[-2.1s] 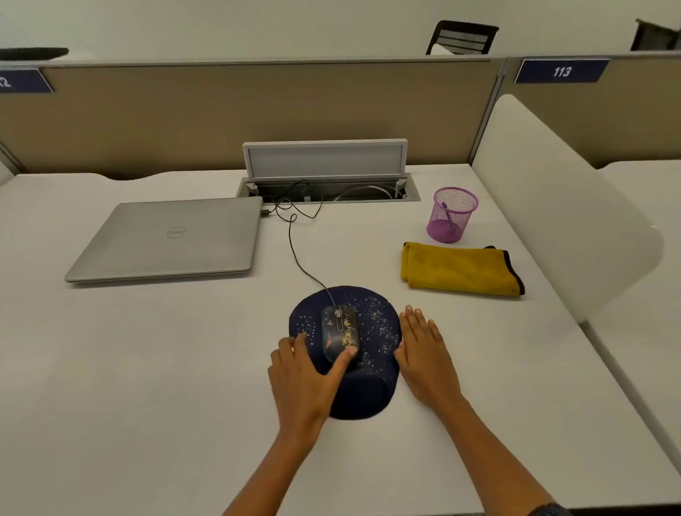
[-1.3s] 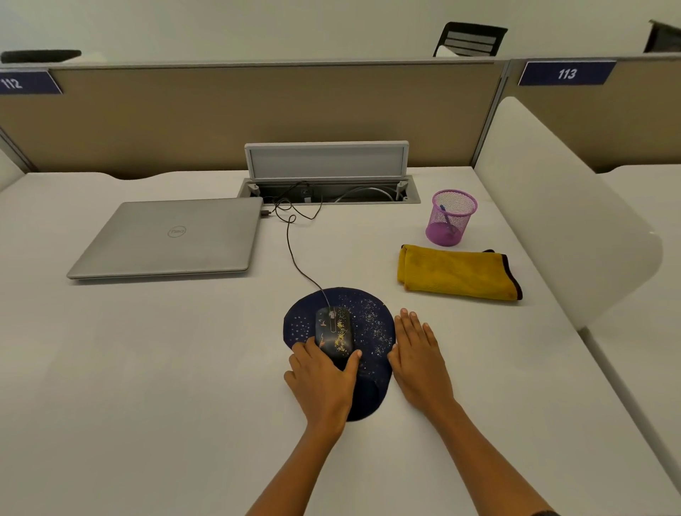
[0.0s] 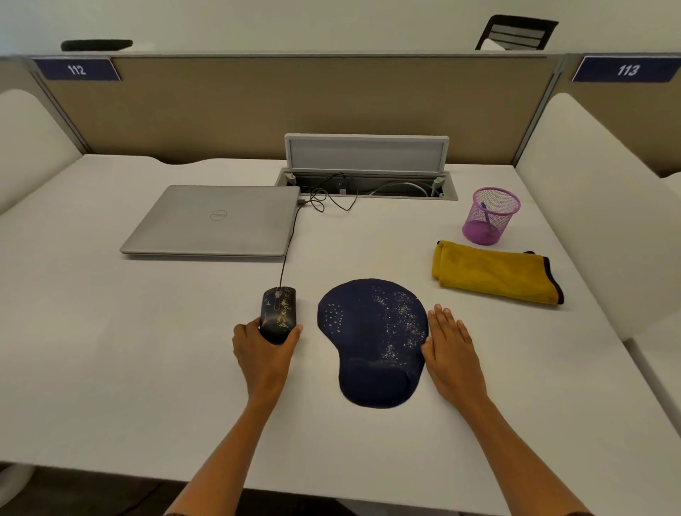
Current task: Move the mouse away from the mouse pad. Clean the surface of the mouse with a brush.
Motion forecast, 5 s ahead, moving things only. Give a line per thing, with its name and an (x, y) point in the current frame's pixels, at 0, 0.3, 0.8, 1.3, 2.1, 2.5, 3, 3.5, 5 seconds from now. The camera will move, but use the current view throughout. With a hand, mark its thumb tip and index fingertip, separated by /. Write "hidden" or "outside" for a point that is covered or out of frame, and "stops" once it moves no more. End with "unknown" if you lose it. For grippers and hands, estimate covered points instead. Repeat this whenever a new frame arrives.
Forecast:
small blue brush: (486, 215) (486, 215) (486, 215) (486, 215) (486, 215) (484, 214) (481, 212) (383, 213) (315, 273)
left hand: (300, 327)/(266, 321) (292, 331)/(257, 326) (292, 332)/(255, 327) (337, 354)/(317, 329) (321, 345)/(311, 317) (319, 336)/(311, 308) (320, 333)/(311, 307) (320, 332)/(313, 304) (267, 348)/(261, 287)
right hand: (428, 335)/(434, 307) (428, 335)/(434, 307) (428, 335)/(434, 307) (429, 335)/(434, 307) (419, 289)/(430, 295) (479, 196)/(485, 186) (492, 189)/(499, 191) (381, 208)/(386, 202) (309, 262)/(301, 269)

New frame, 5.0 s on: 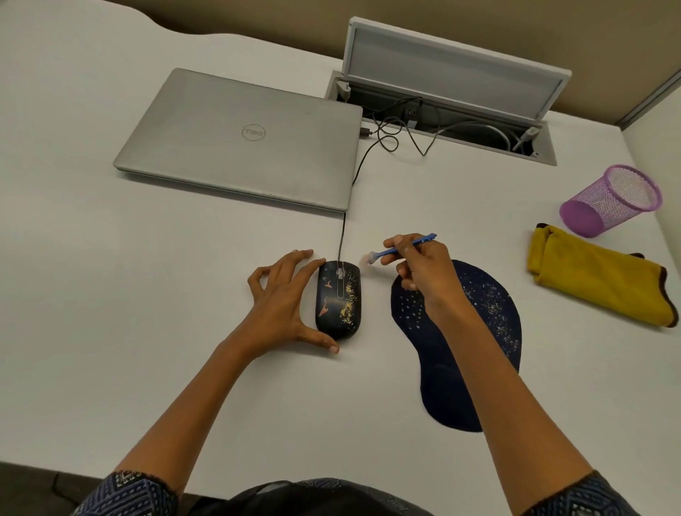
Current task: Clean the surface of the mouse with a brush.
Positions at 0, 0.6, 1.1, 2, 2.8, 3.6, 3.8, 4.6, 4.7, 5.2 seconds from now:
small blue brush: (398, 249) (390, 250) (384, 260) (398, 262) (394, 270) (391, 277) (394, 273) (407, 280) (394, 285) (386, 293)
right hand: (397, 236)/(384, 243) (387, 242)/(383, 248) (384, 248)/(379, 254) (394, 251)/(389, 256) (394, 259)/(388, 262) (393, 267)/(387, 268) (390, 268)/(384, 269) (404, 273)/(398, 273) (396, 279)/(388, 278) (387, 287)/(380, 287)

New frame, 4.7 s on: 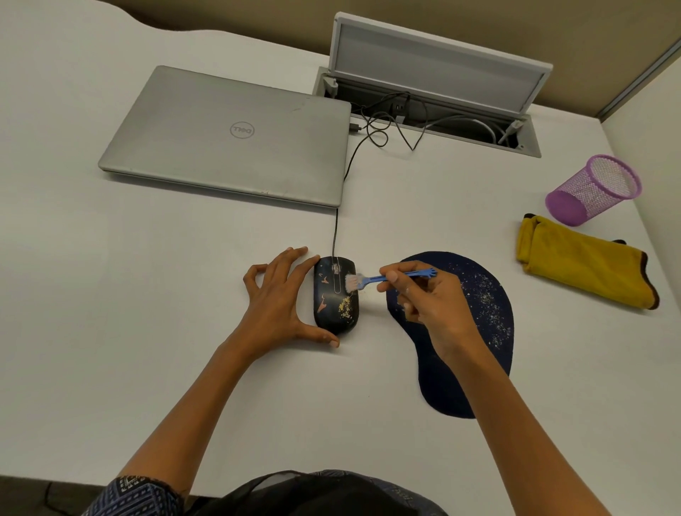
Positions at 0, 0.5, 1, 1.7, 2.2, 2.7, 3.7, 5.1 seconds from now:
small blue brush: (390, 278) (382, 285) (379, 290) (399, 287) (398, 292) (409, 293) (389, 308) (381, 251)
right hand: (392, 272)/(384, 271) (384, 280)/(376, 280) (377, 285)/(370, 284) (398, 282)/(390, 280) (397, 286)/(389, 284) (405, 288)/(398, 287) (389, 297)/(383, 299) (381, 246)/(371, 242)

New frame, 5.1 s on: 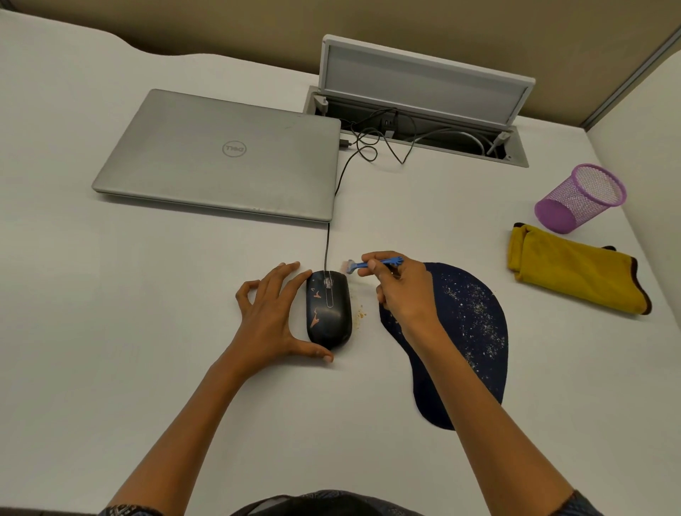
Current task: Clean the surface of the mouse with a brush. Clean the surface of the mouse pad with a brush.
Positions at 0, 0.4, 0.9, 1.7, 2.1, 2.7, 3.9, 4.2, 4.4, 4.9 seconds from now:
small blue brush: (372, 264) (369, 267) (382, 272) (385, 285) (399, 292) (376, 318) (369, 270) (381, 262) (462, 244) (568, 296)
left hand: (334, 354)/(310, 269) (335, 355)/(310, 268) (335, 354)/(309, 269) (337, 355)/(310, 269) (337, 355)/(310, 269) (336, 354)/(309, 270) (335, 355)/(309, 269) (333, 356)/(308, 267) (327, 343)/(288, 258) (470, 436)/(456, 365)
right hand: (372, 259)/(362, 256) (377, 261)/(367, 257) (383, 268)/(373, 265) (389, 283)/(378, 281) (396, 289)/(387, 290) (379, 310)/(371, 315) (372, 265)/(363, 263) (389, 257)/(378, 253) (474, 246)/(463, 237) (570, 291)/(563, 285)

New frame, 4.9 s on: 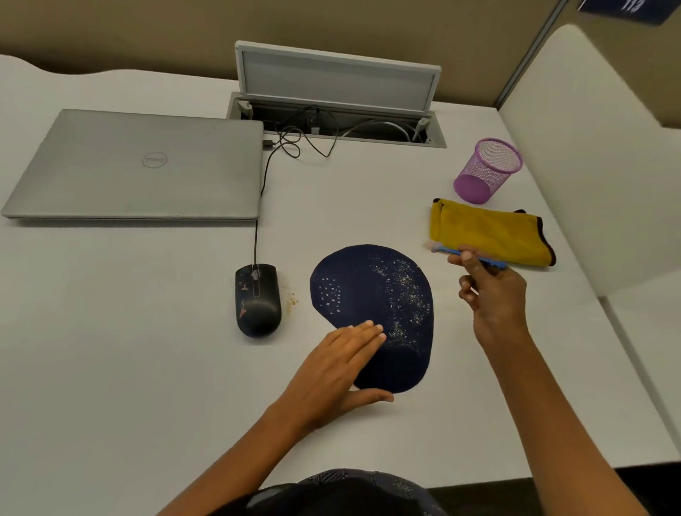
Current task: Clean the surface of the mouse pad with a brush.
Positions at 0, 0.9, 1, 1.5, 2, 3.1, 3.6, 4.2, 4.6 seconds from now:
small blue brush: (466, 255) (419, 249) (419, 246) (419, 247) (416, 242) (381, 259) (384, 247) (429, 244) (435, 245)
right hand: (466, 251)/(461, 246) (418, 237)/(415, 241) (416, 236)/(412, 242) (411, 242)/(407, 247) (413, 235)/(410, 238) (386, 252)/(378, 250) (385, 244)/(376, 244) (431, 240)/(425, 239) (433, 239)/(428, 240)

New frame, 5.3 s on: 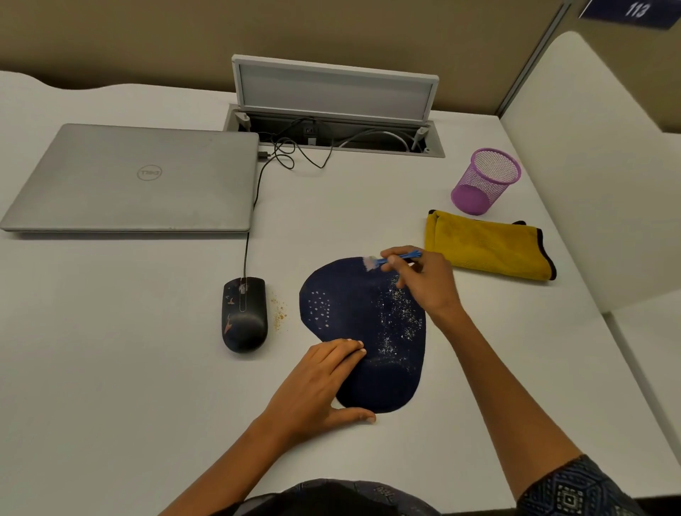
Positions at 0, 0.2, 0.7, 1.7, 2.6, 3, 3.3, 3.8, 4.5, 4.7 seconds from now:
small blue brush: (393, 259) (403, 261) (423, 261) (442, 267) (442, 272) (445, 272) (399, 287) (412, 285) (396, 296) (418, 287)
right hand: (394, 258)/(384, 256) (408, 257)/(400, 257) (425, 257)/(417, 257) (437, 262)/(434, 260) (433, 267)/(433, 268) (437, 266)/(436, 268) (397, 280)/(393, 282) (409, 278)/(406, 282) (395, 282)/(390, 292) (417, 274)/(416, 281)

